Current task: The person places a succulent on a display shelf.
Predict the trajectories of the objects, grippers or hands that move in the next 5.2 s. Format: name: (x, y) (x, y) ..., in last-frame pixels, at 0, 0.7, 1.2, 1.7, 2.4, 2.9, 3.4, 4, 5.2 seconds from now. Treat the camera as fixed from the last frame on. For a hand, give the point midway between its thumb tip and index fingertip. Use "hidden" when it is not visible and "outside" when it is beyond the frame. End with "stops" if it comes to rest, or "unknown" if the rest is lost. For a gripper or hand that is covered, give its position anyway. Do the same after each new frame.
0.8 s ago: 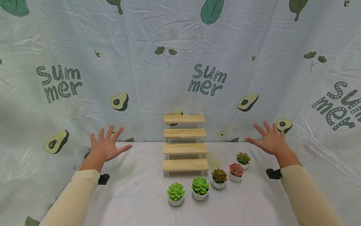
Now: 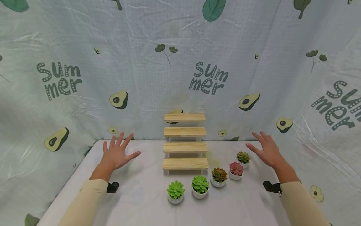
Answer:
right hand: (248, 140) (247, 147) (247, 153) (244, 160) stops

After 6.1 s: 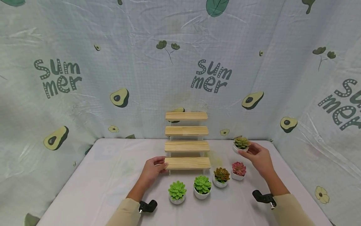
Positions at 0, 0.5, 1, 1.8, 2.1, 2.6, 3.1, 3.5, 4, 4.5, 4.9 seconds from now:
olive-green succulent in round white pot: (241, 144) (226, 138) (209, 136) (193, 124) (187, 121) (182, 115) (179, 112) (176, 109) stops
right hand: (239, 147) (224, 141) (207, 137) (191, 128) (186, 124) (181, 117) (176, 113) (174, 111) (172, 111) (172, 110) (176, 111)

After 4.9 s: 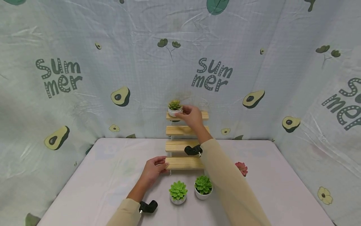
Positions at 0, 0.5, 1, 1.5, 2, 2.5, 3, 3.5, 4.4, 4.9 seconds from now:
right hand: (176, 110) (191, 115) (206, 127) (224, 145) (235, 159) (239, 165) (238, 170) stops

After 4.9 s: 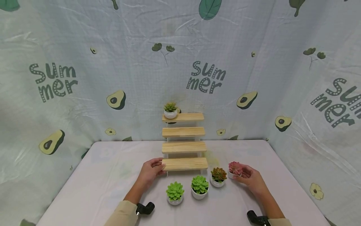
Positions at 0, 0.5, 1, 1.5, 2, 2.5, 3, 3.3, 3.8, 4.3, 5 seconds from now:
pink succulent in square white pot: (235, 170) (235, 170) (233, 166) (224, 153) (218, 142) (214, 133) (207, 122) (203, 116) (200, 111) (198, 111) (197, 110)
right hand: (232, 170) (232, 170) (232, 166) (223, 152) (216, 142) (212, 134) (206, 123) (202, 116) (198, 112) (196, 111) (196, 111)

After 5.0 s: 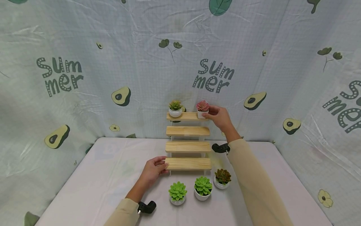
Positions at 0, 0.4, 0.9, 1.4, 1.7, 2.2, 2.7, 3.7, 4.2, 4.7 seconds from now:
reddish-brown succulent in round white pot: (222, 179) (222, 179) (222, 179) (222, 179) (222, 179) (222, 179) (222, 178) (220, 172) (214, 161) (208, 152)
right hand: (201, 110) (205, 113) (212, 130) (219, 155) (220, 166) (219, 176) (219, 178) (217, 171) (211, 162) (205, 152)

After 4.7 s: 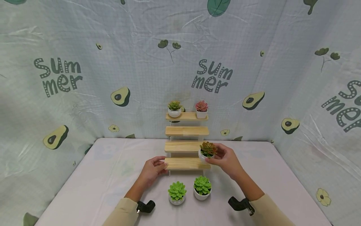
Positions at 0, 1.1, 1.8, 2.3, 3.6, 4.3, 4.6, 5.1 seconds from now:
reddish-brown succulent in round white pot: (207, 152) (184, 134) (176, 126) stops
right hand: (204, 152) (181, 134) (175, 126) (172, 125) (181, 133) (196, 160) (200, 172) (202, 185)

